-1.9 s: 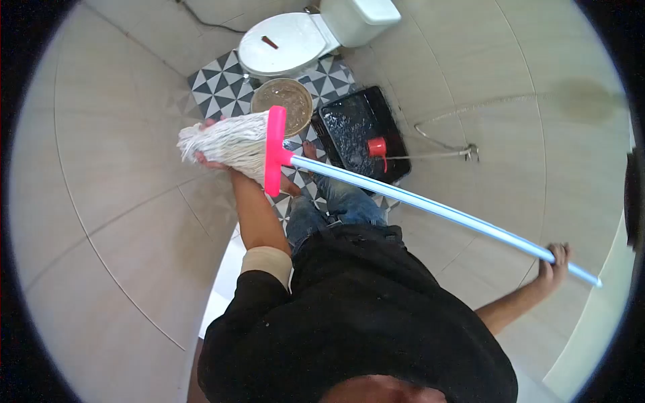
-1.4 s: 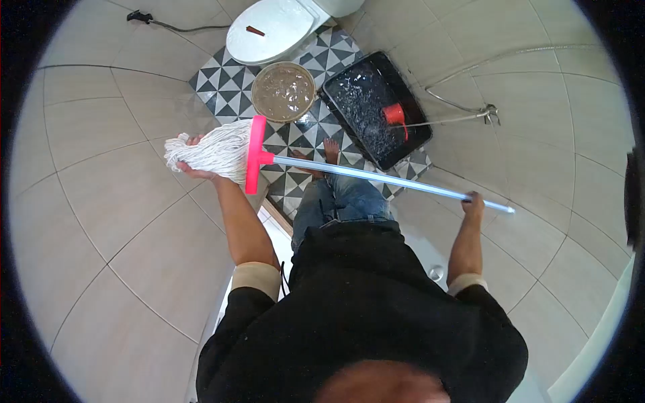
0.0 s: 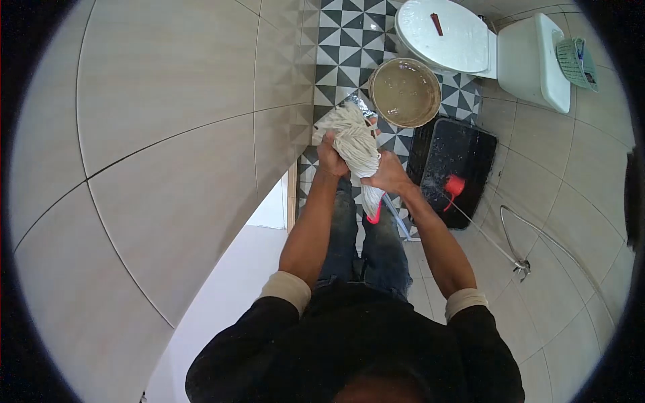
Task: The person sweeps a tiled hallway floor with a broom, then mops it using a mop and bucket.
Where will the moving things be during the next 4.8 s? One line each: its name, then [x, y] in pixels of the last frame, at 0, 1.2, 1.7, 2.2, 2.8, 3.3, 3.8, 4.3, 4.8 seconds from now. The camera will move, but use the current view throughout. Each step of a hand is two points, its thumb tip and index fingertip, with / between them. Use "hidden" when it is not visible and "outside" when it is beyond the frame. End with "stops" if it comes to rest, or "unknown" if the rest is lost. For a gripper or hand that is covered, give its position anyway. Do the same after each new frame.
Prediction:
string mop with pink head and blue handle: [373, 196] [367, 178] [368, 167] [367, 187] [365, 181] [374, 167] [377, 138] [388, 169] [375, 308]
left hand: [327, 127]/[355, 114] [349, 153]/[359, 135] [361, 142]/[360, 125] [350, 136]/[352, 128] [337, 132]/[336, 121] [329, 117]/[336, 100] [396, 165]/[399, 176] [428, 182]/[431, 196] [381, 244]/[375, 239]
right hand: [364, 180]/[364, 160] [364, 154]/[371, 143] [367, 145]/[378, 136] [362, 162]/[370, 149] [350, 161]/[352, 151] [365, 144]/[363, 134] [380, 139]/[396, 129] [465, 301]/[487, 276] [407, 295]/[411, 294]

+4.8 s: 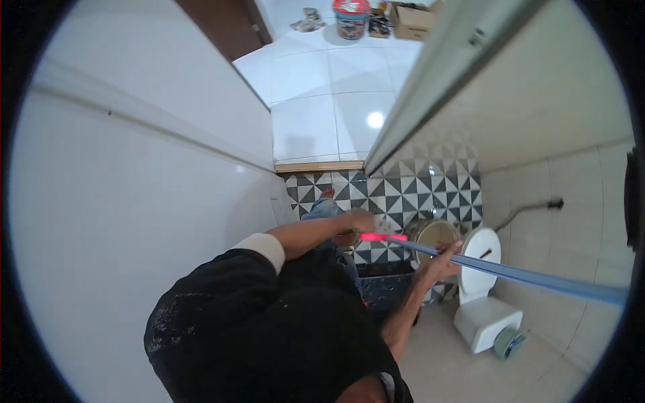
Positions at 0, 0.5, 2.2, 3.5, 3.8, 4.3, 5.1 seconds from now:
string mop with pink head and blue handle: [386, 238] [309, 182] outside outside outside outside outside
left hand: [377, 232]/[368, 227] [315, 206]/[313, 204] [288, 75]/[289, 80] outside outside outside outside
right hand: [460, 242]/[446, 250] [346, 138]/[348, 154] outside outside outside outside outside

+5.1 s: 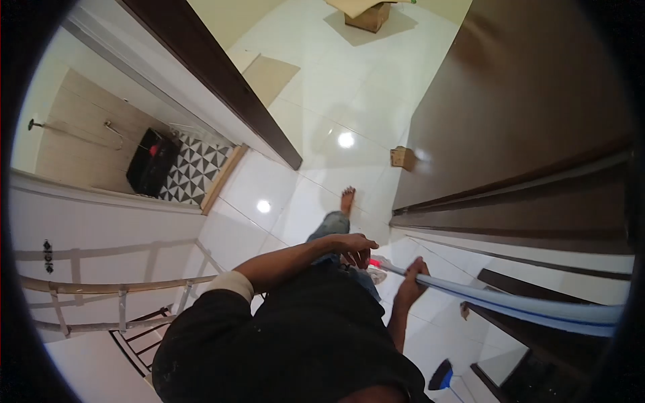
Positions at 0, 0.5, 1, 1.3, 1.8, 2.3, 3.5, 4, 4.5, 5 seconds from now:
string mop with pink head and blue handle: [379, 264] [371, 110] [389, 8] [399, 9] outside outside outside outside outside outside
left hand: [378, 246]/[368, 263] [409, 140]/[409, 145] [410, 46]/[414, 48] [410, 37]/[410, 38] [413, 18]/[410, 19] [389, 7]/[387, 11] outside [312, 24]/[311, 27] [336, 3]/[336, 6] outside
right hand: [420, 259]/[411, 272] [423, 72]/[413, 87] [408, 23]/[411, 25] [426, 7]/[437, 15] [412, 32]/[416, 38] [422, 5]/[423, 8] [416, 18]/[419, 17] [390, 14]/[390, 21] [396, 15]/[400, 20] outside/[441, 1]

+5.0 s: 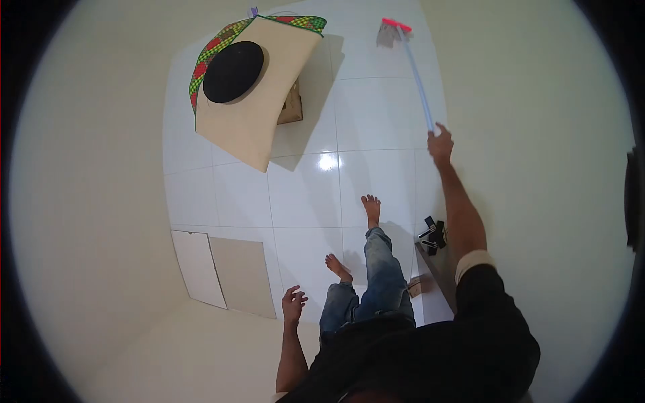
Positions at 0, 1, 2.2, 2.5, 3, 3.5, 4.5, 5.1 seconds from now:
string mop with pink head and blue handle: [398, 27] [385, 184] [368, 71] [339, 98] [313, 258] [319, 174] [313, 305] [174, 262]
left hand: [301, 293]/[300, 287] [291, 301]/[290, 293] [305, 337]/[304, 334] [293, 320]/[294, 315] [262, 334]/[263, 331] [275, 355]/[274, 350] [288, 356]/[288, 352] [241, 346]/[242, 343]
right hand: [430, 130]/[434, 126] [407, 334]/[414, 320] [383, 113]/[387, 103] [391, 210]/[395, 193] [371, 374]/[373, 365] [352, 259]/[357, 246] [402, 392]/[400, 385] [245, 323]/[244, 314]

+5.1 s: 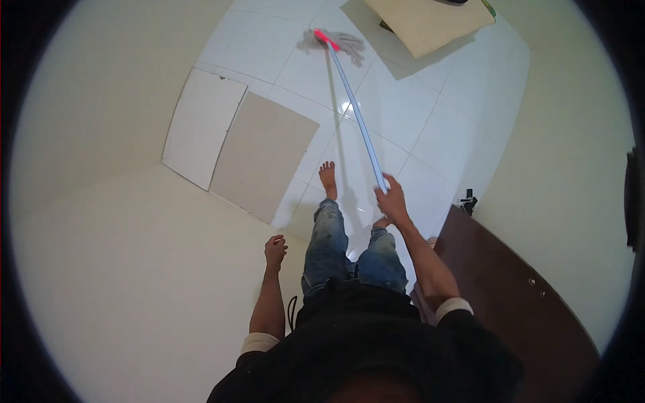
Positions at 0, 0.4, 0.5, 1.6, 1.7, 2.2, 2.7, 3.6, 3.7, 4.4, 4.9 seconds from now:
string mop with pink head and blue handle: [328, 41] [325, 20] [325, 22] [321, 63] [310, 31] outside [283, 42] outside outside [330, 3] [360, 27]
left hand: [284, 239]/[284, 236] [269, 233]/[269, 228] [269, 234]/[269, 229] [245, 208]/[246, 206] [230, 195]/[232, 195] [187, 132]/[190, 133] [282, 130]/[286, 131] [287, 46]/[283, 38] [292, 51]/[283, 45] [298, 97]/[291, 87] [332, 107]/[327, 93]
right hand: [379, 186]/[384, 172] [366, 108]/[369, 97] [369, 114]/[371, 101] [355, 225]/[363, 209] [335, 169]/[343, 153] [291, 37]/[300, 28] [308, 198]/[320, 178] [275, 48]/[282, 41] [279, 58]/[287, 50] [280, 101]/[291, 94] [309, 130]/[319, 125]

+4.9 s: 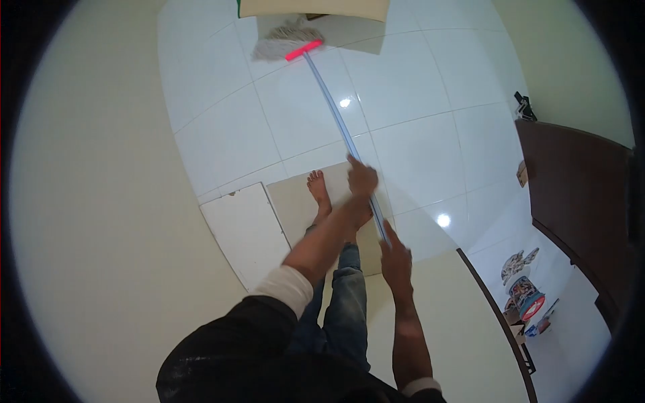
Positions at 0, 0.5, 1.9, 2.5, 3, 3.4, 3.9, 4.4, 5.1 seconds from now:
string mop with pink head and blue handle: [304, 51] [408, 74] [472, 94] [568, 150] [548, 123] [563, 109] [561, 142] [521, 247] [522, 195]
left hand: [368, 168]/[346, 155] [403, 205]/[391, 184] [442, 239]/[429, 211] [531, 235]/[524, 214] [545, 231]/[543, 232] [558, 203]/[553, 204] [568, 212]/[558, 211] [550, 258]/[538, 264] [528, 290]/[522, 289]
right hand: [386, 242]/[389, 224] [392, 284]/[404, 265] [444, 303]/[457, 284] [545, 283]/[550, 266] [555, 296]/[549, 297] [579, 246]/[580, 233] [569, 227]/[570, 211] [577, 282]/[575, 274] [541, 238]/[540, 228]

